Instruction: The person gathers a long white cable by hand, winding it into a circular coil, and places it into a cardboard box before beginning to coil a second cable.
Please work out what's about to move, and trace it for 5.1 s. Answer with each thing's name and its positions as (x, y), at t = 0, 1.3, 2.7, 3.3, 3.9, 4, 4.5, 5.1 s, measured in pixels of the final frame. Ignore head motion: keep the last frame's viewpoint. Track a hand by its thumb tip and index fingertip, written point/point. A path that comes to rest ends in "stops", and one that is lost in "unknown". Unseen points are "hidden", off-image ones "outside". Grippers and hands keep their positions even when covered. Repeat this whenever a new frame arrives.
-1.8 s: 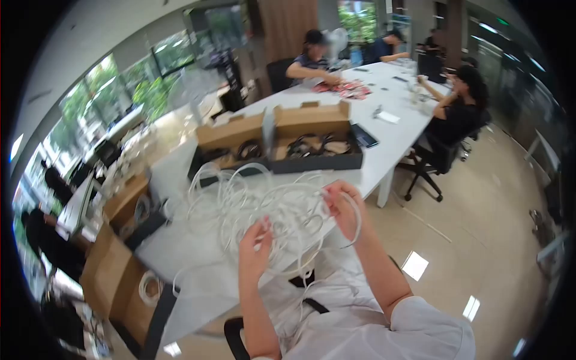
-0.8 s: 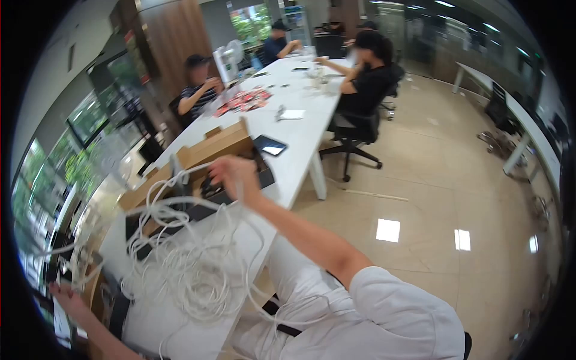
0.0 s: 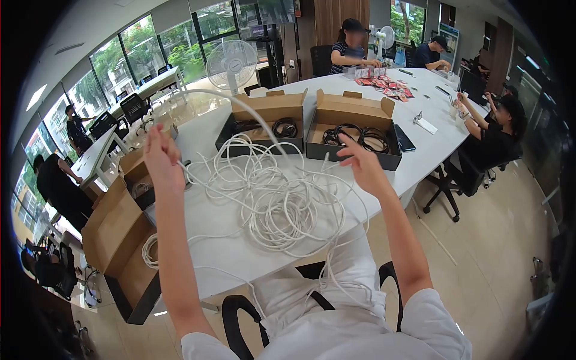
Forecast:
long white cable: (275, 171) (243, 191) (234, 221) (262, 245) (241, 246) (242, 252) (262, 262) (277, 252)
left hand: (152, 128)/(163, 124) (218, 187)/(209, 158) (221, 299)/(228, 282) (256, 260)/(261, 240) (224, 253)/(218, 244) (223, 263)/(218, 254) (232, 289)/(225, 273) (265, 287)/(264, 286)
right hand: (356, 161)/(343, 139) (363, 209)/(400, 181) (358, 187)/(348, 186) (331, 234)/(329, 232) (322, 215)/(329, 227) (327, 211)/(330, 223) (320, 225)/(323, 229) (329, 190)/(326, 203)

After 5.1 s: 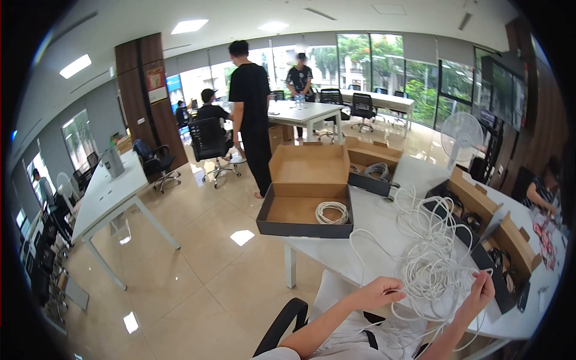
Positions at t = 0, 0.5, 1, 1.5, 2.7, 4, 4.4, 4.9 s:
long white cable: (430, 283) (437, 289) (443, 277) (455, 293) (461, 307) (451, 301) (453, 307) (445, 303)
left hand: (404, 295)/(400, 296) (407, 275)/(420, 281) (434, 282)/(443, 274) (439, 284)/(452, 280) (441, 285)/(434, 302) (429, 277)/(423, 289) (433, 292)/(427, 295) (437, 291)/(436, 290)
right hand: (483, 273)/(474, 281) (476, 285)/(474, 286) (455, 293)/(470, 270) (460, 303)/(460, 298) (474, 316)/(460, 327) (460, 321)/(449, 317) (461, 324)/(454, 321) (451, 315)/(452, 311)

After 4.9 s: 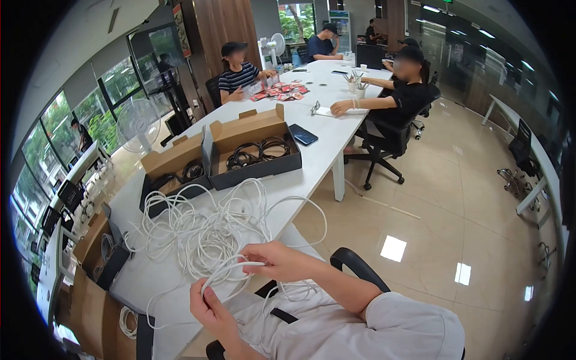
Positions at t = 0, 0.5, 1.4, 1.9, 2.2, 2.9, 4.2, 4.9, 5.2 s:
long white cable: (227, 274) (236, 250) (256, 235) (257, 246) (251, 243) (252, 268) (138, 348) hidden (198, 348)
left hand: (204, 287)/(207, 283) (228, 279)/(230, 267) (222, 250)/(237, 225) (240, 250)/(256, 244) (226, 239)/(239, 239) (261, 284)/(268, 291) (109, 349)/(112, 348) unknown
right hand: (246, 269)/(244, 263) (258, 232)/(255, 239) (305, 193)/(308, 214) (280, 213)/(288, 228) (280, 210)/(287, 227) (258, 227)/(245, 205) (280, 200)/(283, 202) (281, 174)/(285, 173) (243, 173)/(239, 169)

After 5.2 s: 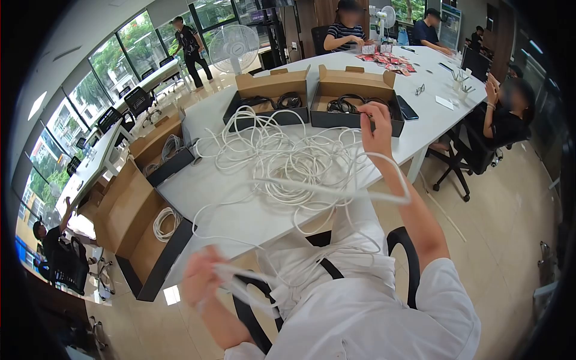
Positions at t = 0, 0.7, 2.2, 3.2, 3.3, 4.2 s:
long white cable: (252, 270) (312, 214) (333, 213) (345, 205) (344, 206) (346, 201)
left hand: (209, 263)/(219, 262) (290, 202)/(291, 211) (307, 226)/(324, 240) (313, 204)/(317, 222) (311, 205)/(317, 223) (302, 205)/(314, 221)
right hand: (365, 114)/(362, 109) (341, 198)/(339, 201) (346, 198)/(346, 205) (381, 188)/(380, 215) (380, 198)/(380, 222) (379, 201)/(364, 203)

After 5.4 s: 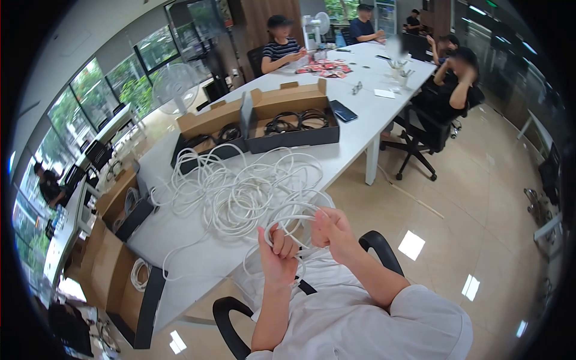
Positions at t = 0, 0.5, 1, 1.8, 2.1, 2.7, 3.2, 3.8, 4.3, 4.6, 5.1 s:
long white cable: (292, 225) (290, 223) (292, 219) (331, 200) (354, 180) (344, 189) (324, 203) (301, 234) (308, 250) (321, 245) (334, 216)
left hand: (258, 228)/(278, 228) (258, 238)/(279, 242) (255, 238)/(266, 228) (307, 208)/(315, 203) (317, 192)/(313, 183) (318, 195)/(323, 186) (309, 202)/(304, 199) (281, 201)/(288, 219) (297, 210)/(305, 210) (317, 212)/(313, 207) (323, 220)/(301, 188)
right hand: (320, 210)/(319, 229) (317, 205)/(318, 223) (319, 207)/(318, 227) (399, 185)/(378, 210) (402, 171)/(388, 194) (380, 182)/(373, 199) (351, 202)/(338, 218) (337, 204)/(319, 196) (305, 229)/(292, 214) (320, 222)/(315, 227) (357, 196)/(350, 192)

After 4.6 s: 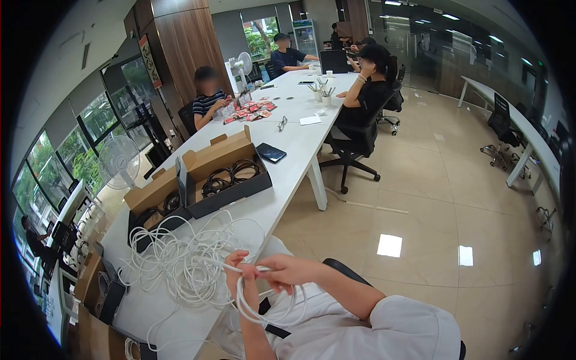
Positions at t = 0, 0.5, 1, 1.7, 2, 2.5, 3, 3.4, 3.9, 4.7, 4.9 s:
long white cable: (268, 295) (262, 272) (253, 246) (235, 269) (233, 267) (128, 285) (97, 353) hidden outside (175, 324) (146, 321)
left hand: (250, 270)/(250, 263) (245, 281)/(218, 259) (257, 262)/(250, 254) (226, 270)/(231, 269) (204, 273)/(223, 278) (111, 305)/(128, 314) unknown
right hand: (260, 276)/(259, 280) (285, 244)/(277, 242) (270, 243)/(263, 240) (249, 255)/(243, 258) (245, 254)/(237, 255) (236, 277)/(229, 268) (234, 273)/(235, 270) (217, 277)/(232, 280) (175, 222)/(186, 210) (186, 223)/(184, 217) (214, 243)/(215, 239)

